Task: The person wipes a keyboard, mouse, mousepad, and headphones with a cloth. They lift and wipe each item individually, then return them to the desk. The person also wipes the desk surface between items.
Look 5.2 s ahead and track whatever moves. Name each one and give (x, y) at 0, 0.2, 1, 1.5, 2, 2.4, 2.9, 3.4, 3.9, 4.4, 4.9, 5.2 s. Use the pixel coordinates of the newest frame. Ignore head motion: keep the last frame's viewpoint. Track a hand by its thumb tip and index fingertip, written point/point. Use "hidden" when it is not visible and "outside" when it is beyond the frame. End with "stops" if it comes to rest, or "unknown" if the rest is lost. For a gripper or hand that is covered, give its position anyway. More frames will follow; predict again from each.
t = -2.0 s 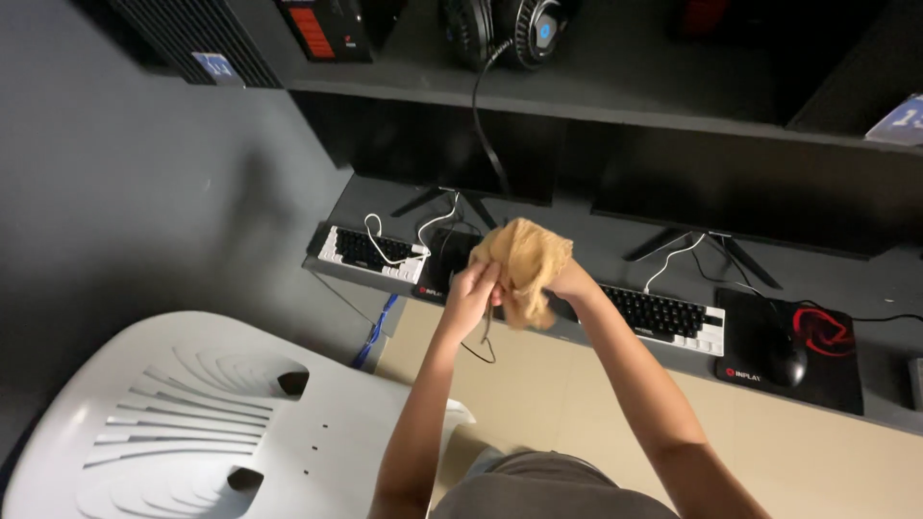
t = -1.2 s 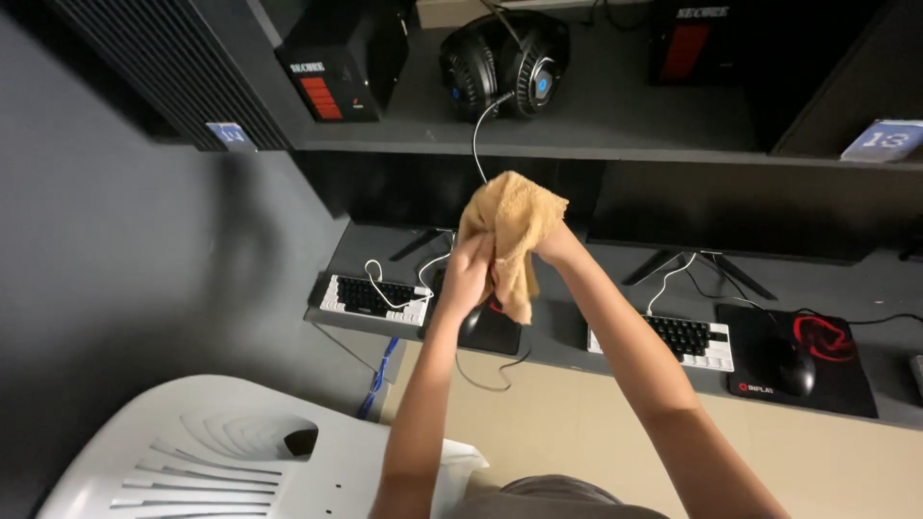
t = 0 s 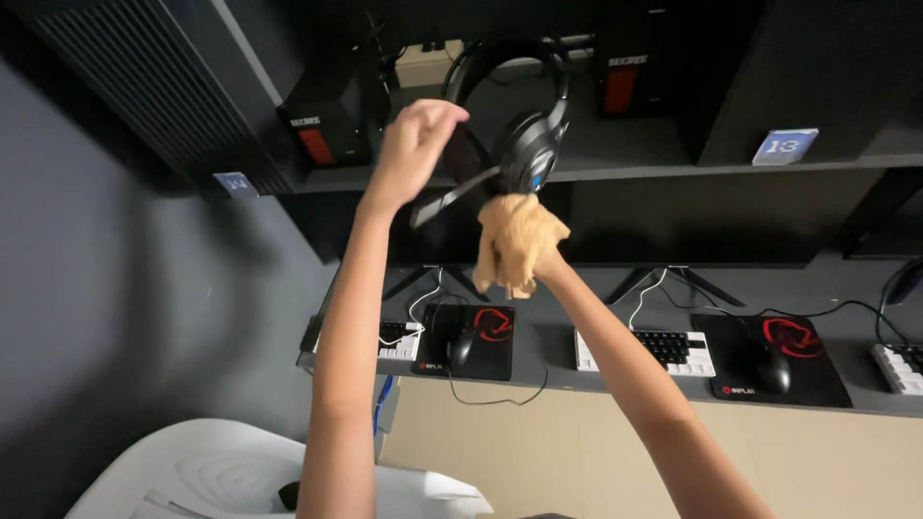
tan cleaning cloth: (518, 241) (530, 265) (530, 329) (557, 310) (552, 349) (530, 337) (535, 319) (544, 333) (573, 363) (585, 384) (576, 349) (578, 334)
black headphones with microphone: (508, 123) (485, 146) (481, 245) (505, 268) (502, 327) (503, 311) (499, 309) (537, 353) (534, 330) (541, 317) (513, 318) (512, 315)
left hand: (445, 112)/(455, 112) (501, 178)/(491, 146) (496, 266)/(495, 248) (517, 294)/(531, 282) (506, 317)/(509, 306) (519, 309)/(515, 290) (488, 308)/(514, 314) (551, 354)/(539, 349) (543, 346)/(535, 343) (501, 315)/(514, 329) (498, 339)/(483, 327) (485, 338)/(475, 329)
right hand: (530, 246)/(533, 213) (548, 264)/(553, 230) (481, 342)/(503, 281) (526, 312)/(531, 262) (580, 338)/(568, 327) (519, 335)/(520, 304) (521, 376)/(509, 340) (536, 283)/(525, 281) (567, 314)/(540, 324) (595, 328)/(560, 333) (595, 329)/(570, 327) (596, 329)/(567, 318)

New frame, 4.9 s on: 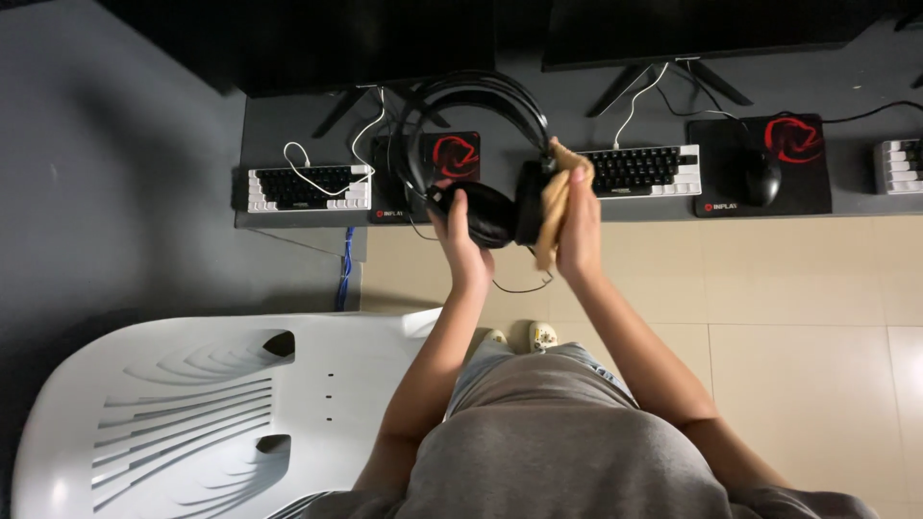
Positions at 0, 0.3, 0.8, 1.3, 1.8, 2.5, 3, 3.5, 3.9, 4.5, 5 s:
tan cleaning cloth: (558, 199) (565, 193) (504, 211) (510, 213) (512, 208) (556, 194) (501, 222) (502, 216) (548, 189) (507, 218) (621, 142)
black headphones with microphone: (479, 173) (478, 165) (507, 159) (539, 186) (538, 162) (539, 154) (548, 172) (532, 153) (505, 144) (502, 150) (426, 138)
left hand: (461, 197)/(441, 179) (444, 194)/(431, 180) (445, 206)/(440, 184) (478, 210)/(467, 184) (466, 189)/(462, 165) (485, 196)/(473, 162) (493, 198)/(477, 165) (481, 180)/(465, 147) (462, 173)/(454, 134) (446, 192)/(496, 182) (387, 176)/(405, 149)
right hand: (585, 173)/(552, 169) (592, 189)/(551, 169) (478, 242)/(474, 192) (511, 220)/(489, 211) (516, 238)/(498, 224) (573, 201)/(561, 183) (512, 213)/(505, 176) (494, 251)/(497, 193) (518, 192)/(526, 156) (593, 150)/(567, 143) (695, 129)/(638, 96)

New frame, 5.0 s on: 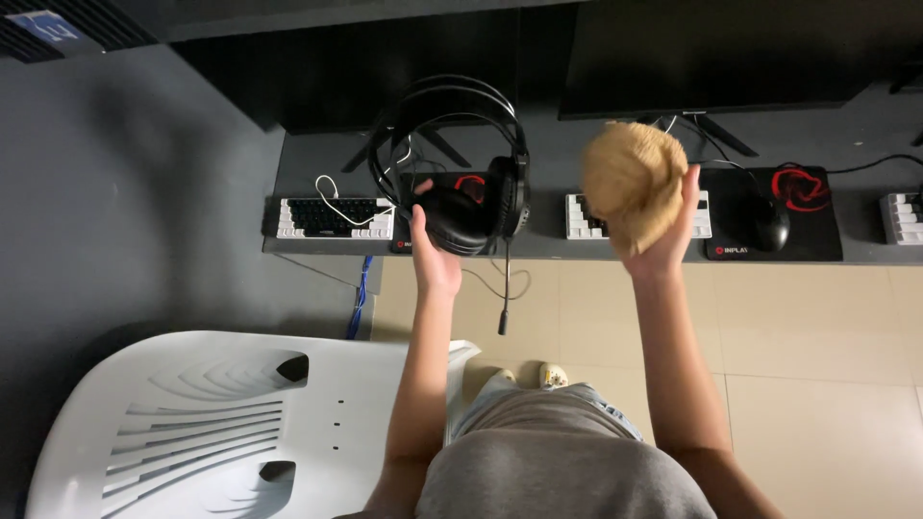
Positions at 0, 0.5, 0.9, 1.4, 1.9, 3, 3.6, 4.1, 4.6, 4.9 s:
tan cleaning cloth: (635, 182) (514, 266) (523, 276) (527, 250) (564, 253) (554, 228) (547, 237) (553, 248) (628, 235) (589, 273)
black headphones with microphone: (454, 173) (563, 187) (575, 214) (558, 186) (536, 187) (535, 239) (531, 244) (518, 244) (493, 218) (497, 216)
left hand: (416, 206)/(434, 183) (502, 231)/(483, 201) (518, 245)/(495, 207) (491, 221)/(473, 193) (479, 222)/(473, 202) (535, 264)/(512, 233) (536, 267)/(524, 228) (519, 261)/(498, 230) (465, 215)/(446, 195) (467, 222)/(443, 199)
right hand: (703, 172)/(650, 142) (502, 219)/(497, 178) (519, 235)/(508, 203) (519, 279)/(524, 235) (602, 238)/(582, 222) (554, 240)/(542, 209) (552, 267)/(542, 228) (563, 230)/(554, 228) (704, 221)/(661, 191) (638, 256)/(593, 246)

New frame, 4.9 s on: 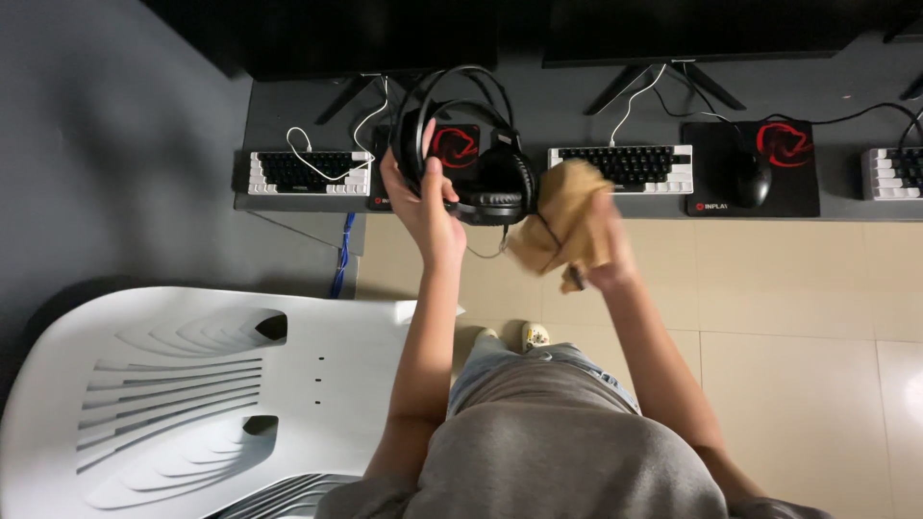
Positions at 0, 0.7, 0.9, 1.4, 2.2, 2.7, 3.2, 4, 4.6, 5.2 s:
tan cleaning cloth: (562, 219) (569, 259) (585, 257) (598, 210) (503, 265) (499, 187) (484, 51) outside (449, 105) (432, 197)
black headphones with microphone: (466, 156) (493, 198) (488, 200) (463, 228) (450, 219) (418, 168) outside outside outside hidden
left hand: (433, 161)/(408, 137) (520, 225)/(492, 202) (503, 217)/(471, 194) (443, 228)/(423, 214) (397, 231)/(394, 219) (422, 239)/(338, 165) (360, 84)/outside outside outside (383, 158)/(386, 154)
right hand: (611, 200)/(568, 192) (559, 234)/(556, 226) (569, 238)/(572, 240) (621, 173)/(597, 168) (506, 224)/(484, 218) (483, 186)/(484, 158) outside outside (457, 40)/(432, 39) (457, 176)/(431, 170)

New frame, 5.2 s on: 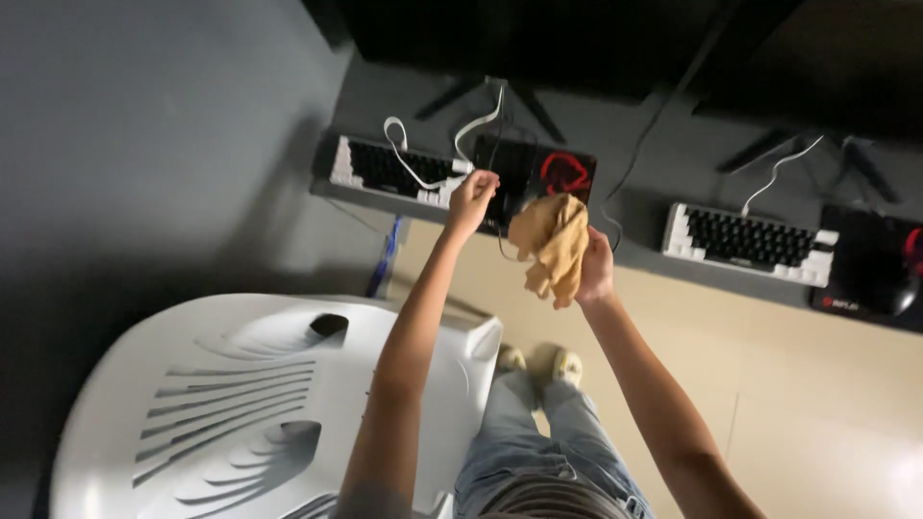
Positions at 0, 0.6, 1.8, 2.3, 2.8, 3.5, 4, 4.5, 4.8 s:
tan cleaning cloth: (552, 244) (571, 238) (558, 245) (552, 238) (537, 144) (545, 126) (495, 122) (494, 124) (504, 142)
left hand: (493, 178)/(495, 174) (509, 169)/(501, 158) (484, 157)/(490, 141) (491, 143)/(485, 142) (489, 170)/(485, 170) (479, 136)/(485, 153) (494, 162)/(497, 158) (496, 169)/(504, 167) (496, 181)/(495, 166)
right hand: (587, 226)/(559, 214) (604, 232)/(584, 215) (586, 240)/(569, 225) (582, 230)/(565, 215) (570, 128)/(543, 115) (577, 111)/(551, 96) (504, 105)/(492, 100) (502, 92)/(499, 91) (513, 114)/(505, 114)

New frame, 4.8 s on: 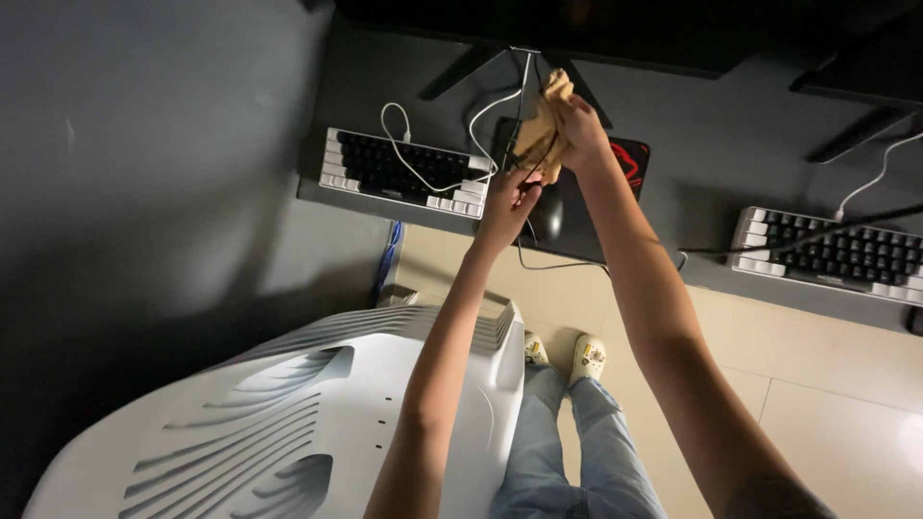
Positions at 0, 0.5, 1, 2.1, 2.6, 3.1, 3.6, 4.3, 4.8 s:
tan cleaning cloth: (544, 130) (567, 191) (586, 249) (634, 337) (629, 324) (636, 318) (626, 354) (612, 353) (629, 264)
black wired mouse: (547, 216) (546, 225) (546, 236) (586, 315) (601, 353) (617, 392) (633, 433) (614, 403) (594, 327)
left hand: (539, 190)/(537, 168) (522, 195)/(517, 201) (557, 203)/(558, 197) (627, 290)/(632, 287) (544, 171)/(551, 167) (631, 269)/(641, 261) (522, 191)/(541, 181) (567, 260)/(592, 254) (606, 323)/(588, 285)
right hand: (556, 94)/(546, 93) (586, 156)/(575, 141) (602, 222)/(589, 199) (654, 319)/(633, 283) (639, 311)/(625, 281) (648, 304)/(632, 265) (632, 338)/(613, 309) (619, 364)/(608, 319) (640, 264)/(661, 246)

